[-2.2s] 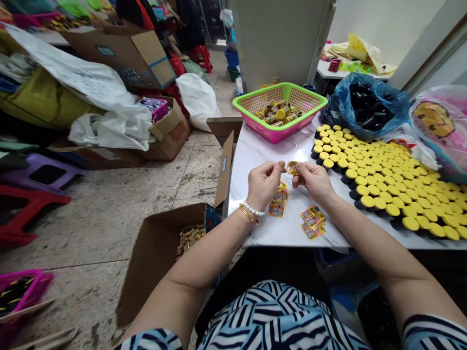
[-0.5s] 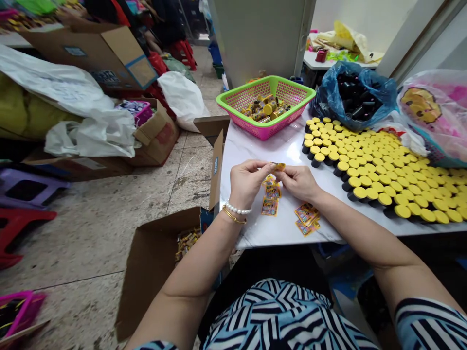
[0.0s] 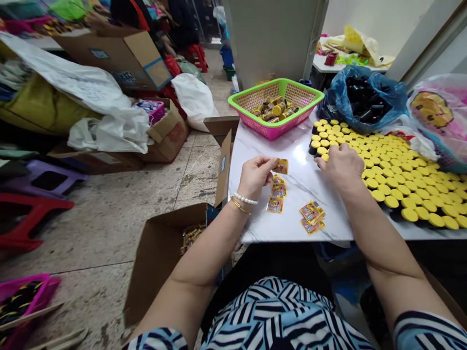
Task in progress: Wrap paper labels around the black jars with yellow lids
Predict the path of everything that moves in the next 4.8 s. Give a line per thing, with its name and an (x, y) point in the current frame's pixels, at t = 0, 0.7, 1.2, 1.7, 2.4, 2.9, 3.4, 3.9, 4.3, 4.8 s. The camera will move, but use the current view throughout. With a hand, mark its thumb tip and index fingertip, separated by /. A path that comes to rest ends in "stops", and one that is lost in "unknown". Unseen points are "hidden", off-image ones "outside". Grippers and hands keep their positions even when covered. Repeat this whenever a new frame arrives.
black jar with yellow lid: (325, 157) (308, 150) (294, 160) (293, 162) (286, 164) (284, 165) (286, 170) (285, 176) (282, 176) (284, 171)
left hand: (280, 158)/(275, 163) (278, 161)/(278, 159) (279, 159)/(278, 160) (278, 157)/(279, 161) (286, 166)/(285, 162) (283, 163)/(282, 160) (286, 159)/(284, 172) (283, 155)/(285, 176) (282, 153)/(282, 176) (283, 157)/(285, 171)
right hand: (316, 158)/(328, 152) (308, 154)/(309, 146) (291, 164)/(297, 154) (290, 164)/(297, 158) (289, 172)/(288, 157) (290, 172)/(289, 161) (287, 171)/(285, 161) (287, 179)/(288, 169) (286, 182)/(286, 172) (287, 172)/(287, 162)

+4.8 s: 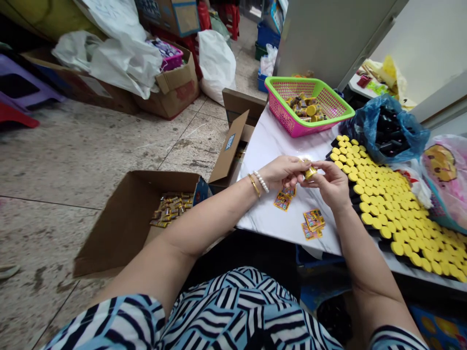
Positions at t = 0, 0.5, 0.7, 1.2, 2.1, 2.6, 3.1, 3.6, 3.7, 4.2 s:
yellow printed paper label: (308, 171) (305, 176) (305, 171) (308, 102) hidden hidden hidden hidden hidden hidden
black jar with yellow lid: (310, 173) (308, 176) (308, 171) (310, 102) hidden hidden hidden hidden hidden hidden
black jar with yellow lid: hidden hidden hidden hidden (338, 141) (328, 162) (316, 176) (322, 176) (326, 176) hidden
left hand: (317, 160)/(310, 173) (316, 160)/(309, 175) (314, 155)/(307, 174) (304, 160)/(297, 168) (304, 180)/(295, 183) (298, 178)/(293, 175) (297, 190)/(297, 186) (286, 206)/(286, 205) (287, 206)/(283, 207) (288, 186)/(285, 189)
right hand: (313, 176)/(313, 166) (311, 176)/(313, 168) (301, 179)/(307, 160) (305, 106)/(310, 103) (340, 140)/(342, 137) (328, 162)/(329, 154) (316, 176)/(317, 170) (324, 166)/(323, 166) (322, 167)/(319, 168) (312, 172)/(309, 178)

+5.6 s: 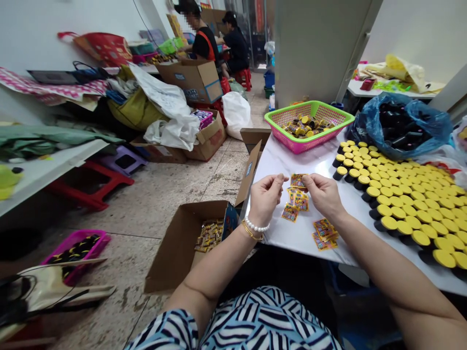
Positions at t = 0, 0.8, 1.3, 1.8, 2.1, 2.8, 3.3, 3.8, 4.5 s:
yellow printed paper label: (297, 180) (295, 182) (296, 180) (293, 183) (292, 183) (292, 185) (285, 177) stops
black jar with yellow lid: hidden hidden hidden hidden hidden (319, 183) (309, 174) (303, 175) (298, 178)
left hand: (285, 174)/(289, 180) (291, 179)/(289, 186) (284, 179)/(284, 183) (285, 181)/(286, 184) (288, 185)/(285, 185) (291, 182)/(291, 183) (286, 174)/(281, 178) stops
right hand: (302, 176)/(303, 190) (296, 184)/(295, 187) (299, 180)/(299, 187) (298, 181)/(299, 190) (295, 183)/(295, 191) (330, 168)/(335, 167) (309, 175)/(306, 167) (302, 176)/(302, 168) (294, 181)/(297, 175)

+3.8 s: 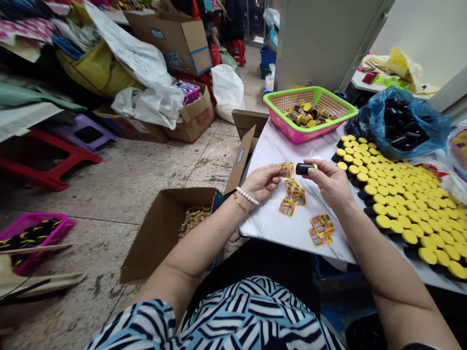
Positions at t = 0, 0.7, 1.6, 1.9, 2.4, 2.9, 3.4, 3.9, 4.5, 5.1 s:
yellow printed paper label: (286, 170) (288, 172) (306, 156) (304, 159) (303, 161) (303, 164) (306, 161) (305, 166) stops
black jar with yellow lid: (306, 169) (301, 173) (319, 159) (310, 161) (307, 163) (308, 165) (312, 162) (308, 167) (307, 172) (306, 171)
left hand: (284, 169)/(284, 168) (288, 168)/(284, 169) (320, 157)/(317, 157) (314, 163)/(311, 158) (315, 168)/(314, 161) (310, 159)/(305, 162) (314, 160)/(309, 157) (312, 157)/(306, 164) (311, 151)/(306, 173) (310, 151)/(305, 171)
right hand: (306, 170)/(305, 162) (297, 176)/(299, 169) (323, 168)/(329, 144) (315, 169)/(320, 153) (311, 170)/(314, 160) (309, 171)/(312, 162) (311, 169)/(315, 161) (310, 168)/(312, 167) stops

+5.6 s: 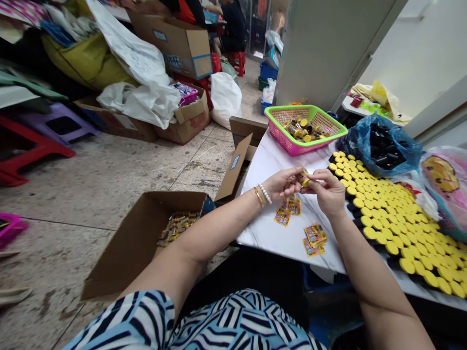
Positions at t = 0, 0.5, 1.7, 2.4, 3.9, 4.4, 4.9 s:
yellow printed paper label: hidden hidden (297, 207) (306, 186) (310, 178) (305, 179) (302, 176)
black jar with yellow lid: hidden hidden (333, 173) (330, 188) hidden (330, 186) (328, 177)
left hand: (307, 165)/(303, 184) (299, 159)/(295, 185) (298, 206)/(300, 207) (308, 184)/(305, 177) (313, 177)/(305, 176) (309, 176)/(303, 178) (303, 172)/(301, 173)
right hand: (308, 183)/(309, 179) (297, 183)/(300, 171) (331, 178)/(326, 175) (327, 184)/(324, 177) (309, 185)/(305, 189) (318, 182)/(319, 179) (332, 179)/(328, 170)

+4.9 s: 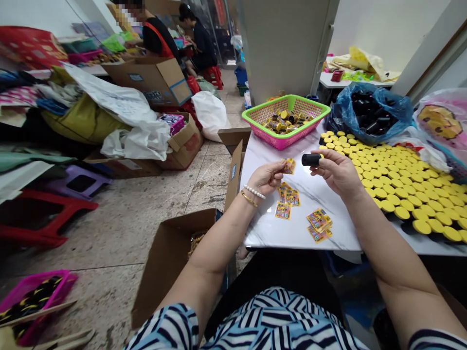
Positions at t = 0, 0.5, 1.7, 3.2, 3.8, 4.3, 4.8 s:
black jar with yellow lid: (312, 159) (302, 164) (303, 167) (298, 171) (296, 168) (297, 173) (294, 172)
left hand: (289, 162)/(286, 164) (289, 160)/(286, 164) (290, 158)/(290, 166) (297, 171)/(293, 168) (295, 168)/(292, 166) (294, 161)/(294, 171) (294, 160)/(295, 170)
right hand: (315, 160)/(311, 153) (304, 163)/(304, 160) (303, 172)/(305, 162) (295, 177)/(302, 168) (297, 175)/(299, 165) (298, 179)/(296, 164) (295, 173)/(298, 166)

